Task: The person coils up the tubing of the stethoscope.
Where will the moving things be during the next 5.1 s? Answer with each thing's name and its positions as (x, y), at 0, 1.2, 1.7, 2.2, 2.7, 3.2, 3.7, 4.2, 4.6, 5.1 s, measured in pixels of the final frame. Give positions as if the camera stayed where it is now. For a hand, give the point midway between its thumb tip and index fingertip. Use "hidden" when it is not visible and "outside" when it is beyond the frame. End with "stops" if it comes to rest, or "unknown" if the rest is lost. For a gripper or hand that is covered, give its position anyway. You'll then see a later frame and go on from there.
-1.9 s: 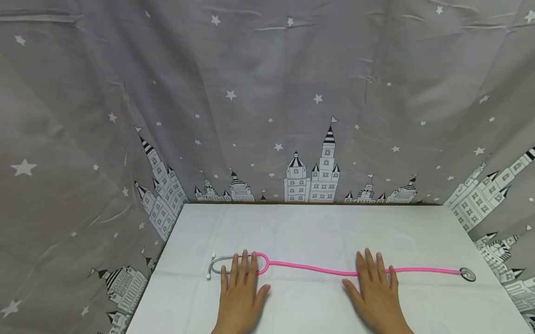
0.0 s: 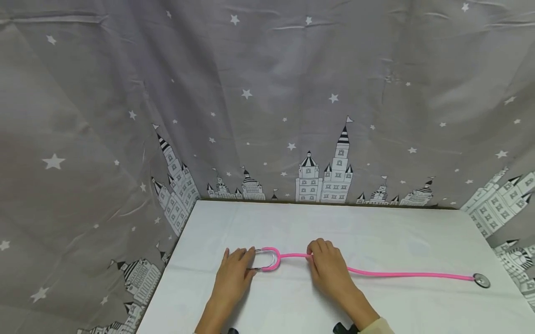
pink stethoscope: (308, 255) (330, 250) (331, 244) (326, 244) (319, 247) (314, 259) (316, 268) (320, 270) (323, 267) (323, 267)
left hand: (245, 260) (251, 265) (259, 268) (266, 270) (273, 275) (286, 287) (293, 292) (299, 295) stops
right hand: (299, 254) (328, 252) (325, 247) (312, 245) (304, 249) (299, 260) (300, 271) (305, 273) (323, 260) (348, 252)

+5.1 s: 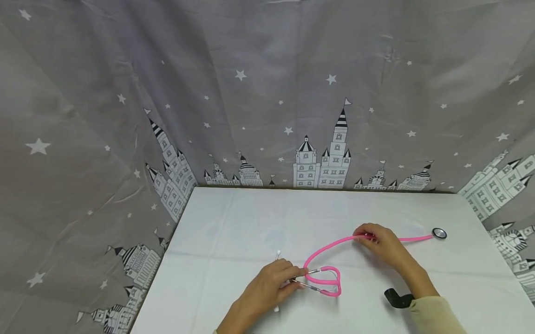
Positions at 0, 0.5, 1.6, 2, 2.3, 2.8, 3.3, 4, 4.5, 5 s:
pink stethoscope: (319, 252) (313, 262) (311, 267) (320, 275) (329, 285) (329, 276) (327, 275) (326, 287) (303, 252) (291, 245)
left hand: (295, 281) (280, 252) (286, 266) (299, 280) (308, 289) (312, 283) (316, 279) (314, 290) (287, 252) (278, 243)
right hand: (344, 238) (332, 278) (319, 273) (320, 248) (324, 238) (319, 236) (318, 240) (339, 230) (330, 276) (318, 305)

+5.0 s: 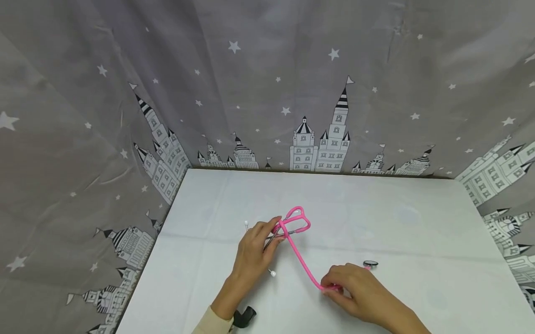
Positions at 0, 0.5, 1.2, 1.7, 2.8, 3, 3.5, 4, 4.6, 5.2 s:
pink stethoscope: (287, 231) (297, 241) (321, 269) (327, 277) (328, 277) (328, 281) (328, 284) (300, 240) (291, 236) (307, 255)
left hand: (273, 229) (283, 241) (305, 270) (314, 280) (317, 279) (318, 283) (318, 284) (289, 238) (279, 233) (295, 254)
right hand: (312, 290) (322, 265) (319, 239) (321, 238) (320, 243) (324, 242) (342, 233) (321, 270) (325, 273) (327, 250)

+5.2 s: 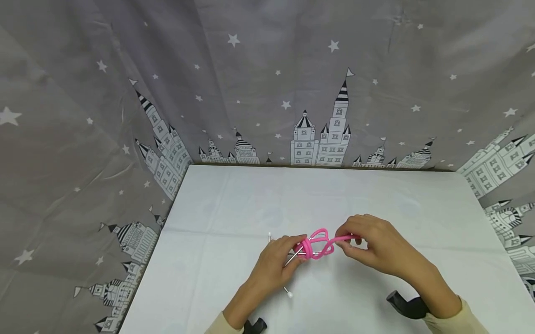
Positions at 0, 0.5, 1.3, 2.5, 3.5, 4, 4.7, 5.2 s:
pink stethoscope: (308, 248) (314, 250) (332, 270) (313, 250) (306, 234) (305, 235) (310, 236) (311, 241)
left hand: (296, 248) (304, 253) (318, 268) (304, 249) (293, 233) (293, 233) (299, 236) (299, 240)
right hand: (328, 243) (325, 247) (322, 238) (326, 243) (313, 262) (312, 255) (315, 246) (311, 246)

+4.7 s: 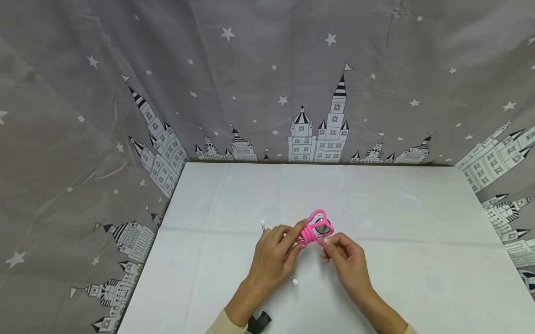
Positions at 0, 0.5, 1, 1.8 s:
pink stethoscope: (308, 234) (309, 238) (311, 241) (315, 245)
left hand: (297, 233) (297, 238) (298, 242) (294, 244)

